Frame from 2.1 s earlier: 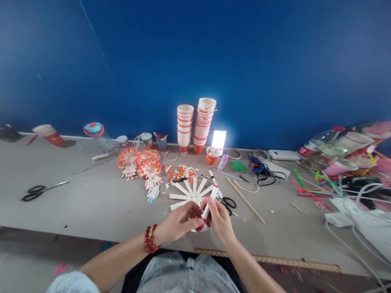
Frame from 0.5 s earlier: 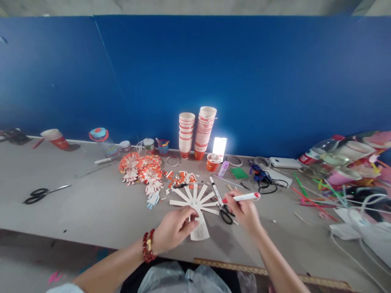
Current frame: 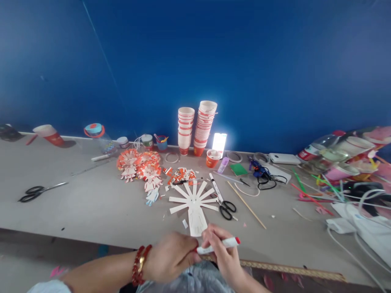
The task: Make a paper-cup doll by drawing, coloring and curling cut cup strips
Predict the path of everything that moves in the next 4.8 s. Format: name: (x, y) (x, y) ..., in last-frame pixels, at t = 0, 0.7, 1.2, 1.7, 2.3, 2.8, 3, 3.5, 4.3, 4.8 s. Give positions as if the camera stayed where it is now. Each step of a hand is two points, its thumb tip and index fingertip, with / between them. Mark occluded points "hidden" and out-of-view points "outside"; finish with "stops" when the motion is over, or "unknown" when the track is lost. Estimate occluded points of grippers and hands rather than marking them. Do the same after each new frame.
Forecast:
white marker with red cap: (219, 245) (225, 189) (227, 186) (224, 186) (220, 184) stops
paper cup cut into radial strips: (194, 202) (194, 202) (194, 202) (194, 202) (194, 202) (194, 202) (194, 203) (200, 209) (192, 206) (192, 208)
left hand: (201, 258)/(194, 262) (177, 206)/(180, 209) (176, 207)/(179, 210) (176, 198)/(178, 199) (174, 193)/(178, 192) (178, 183)/(181, 182) (175, 185)/(176, 184) (177, 190)/(178, 187) (181, 191)/(183, 192) (180, 189)/(183, 192)
right hand: (210, 232)/(208, 252) (222, 186)/(219, 181) (226, 188)/(222, 181) (222, 190)/(221, 179) (224, 188)/(221, 182) (217, 195)/(213, 191) (217, 193)/(214, 188) (217, 192)/(215, 190) (217, 195)/(215, 186) (209, 199)/(210, 198)

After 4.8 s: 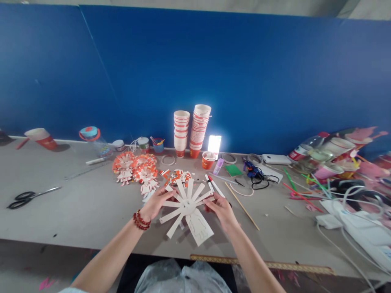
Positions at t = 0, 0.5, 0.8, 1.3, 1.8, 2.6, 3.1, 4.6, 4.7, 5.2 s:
wooden stick: (243, 207) (243, 207) (243, 207) (243, 207) (234, 200) (222, 189) (199, 187) (181, 190) (177, 191) (173, 193)
left hand: (176, 191)/(179, 193) (171, 198)/(172, 200) (165, 200)/(161, 199) (172, 194)/(175, 195) (185, 219)/(189, 200) (180, 185)/(182, 182) (186, 188)/(189, 188) (171, 190)/(174, 189) (173, 192)/(176, 190) (174, 192)/(176, 191)
right hand: (204, 199)/(205, 199) (219, 195)/(218, 194) (220, 193)/(219, 193) (215, 184)/(212, 183) (214, 177)/(212, 177) (224, 194)/(222, 195) (209, 202)/(205, 191) (215, 206)/(208, 204) (211, 206)/(205, 205) (200, 203)/(196, 205)

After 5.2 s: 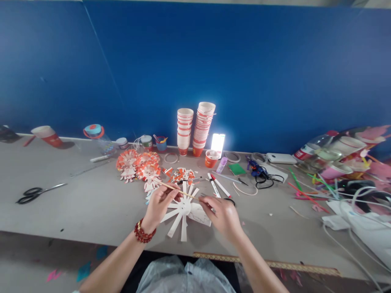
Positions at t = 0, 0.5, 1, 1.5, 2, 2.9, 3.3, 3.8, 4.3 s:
wooden stick: (182, 192) (178, 191) (179, 191) (181, 190) (185, 198) (188, 196) stops
left hand: (178, 190)/(179, 189) (179, 190)/(180, 191) (180, 188)/(181, 191) (183, 191)/(185, 193) (179, 197)/(186, 197) (184, 194)/(189, 193) (184, 195)/(189, 196) (181, 192)/(186, 195) (183, 195)/(190, 194)
right hand: (204, 202)/(200, 203) (200, 210)/(196, 212) (200, 212)/(197, 215) (195, 200)/(198, 208) (250, 182)/(249, 182) (198, 203)/(194, 203) (198, 204)/(195, 207) (196, 207)/(192, 209) (199, 207)/(197, 210)

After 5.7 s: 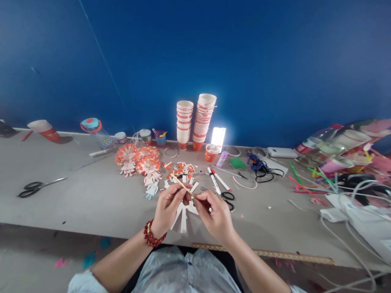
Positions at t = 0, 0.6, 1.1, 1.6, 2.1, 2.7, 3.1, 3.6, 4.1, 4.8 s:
left hand: (185, 190)/(191, 189) (184, 189)/(190, 191) (187, 188)/(193, 188) (185, 189)/(192, 186) (184, 189)/(189, 190) (183, 187)/(189, 190) (185, 188)/(190, 190) (183, 189)/(188, 191) (183, 189)/(188, 192) (184, 187)/(185, 196)

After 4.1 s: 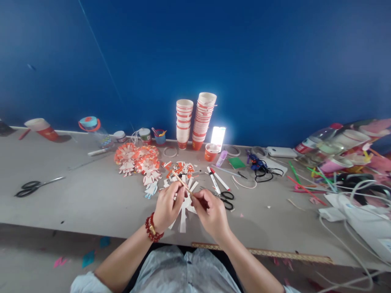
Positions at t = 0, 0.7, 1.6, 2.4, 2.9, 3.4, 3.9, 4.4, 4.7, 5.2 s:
paper cup cut into radial strips: (185, 203) (185, 203) (185, 203) (183, 207) (183, 210) (182, 215) (184, 208) (188, 203) stops
wooden stick: (189, 191) (189, 190) (215, 181) (201, 179) (195, 171) (196, 177) (192, 178) (187, 183) stops
left hand: (183, 189)/(187, 192) (183, 187)/(184, 196) (135, 171)/(136, 171) (182, 180)/(182, 181) (178, 186)/(178, 186) (183, 187)/(185, 178) (187, 186)/(190, 185) (188, 185)/(187, 186) (188, 186)/(189, 185) (190, 183)/(190, 184)
right hand: (194, 199)/(194, 202) (196, 196)/(195, 202) (217, 187)/(215, 188) (203, 184)/(202, 187) (193, 183)/(194, 179) (192, 183)/(191, 183) (194, 180)/(192, 180) (196, 186)/(189, 184) stops

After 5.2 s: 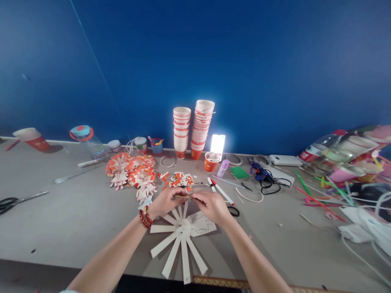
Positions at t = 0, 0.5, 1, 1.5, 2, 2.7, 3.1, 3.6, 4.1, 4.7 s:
right hand: (196, 198)/(188, 199) (196, 199)/(187, 199) (195, 199)/(186, 196) (196, 198)/(187, 198) (193, 201)/(191, 204) (194, 202)/(194, 205) (194, 202)/(194, 206) (193, 203)/(194, 209) (192, 203)/(192, 207) (192, 205)/(192, 206)

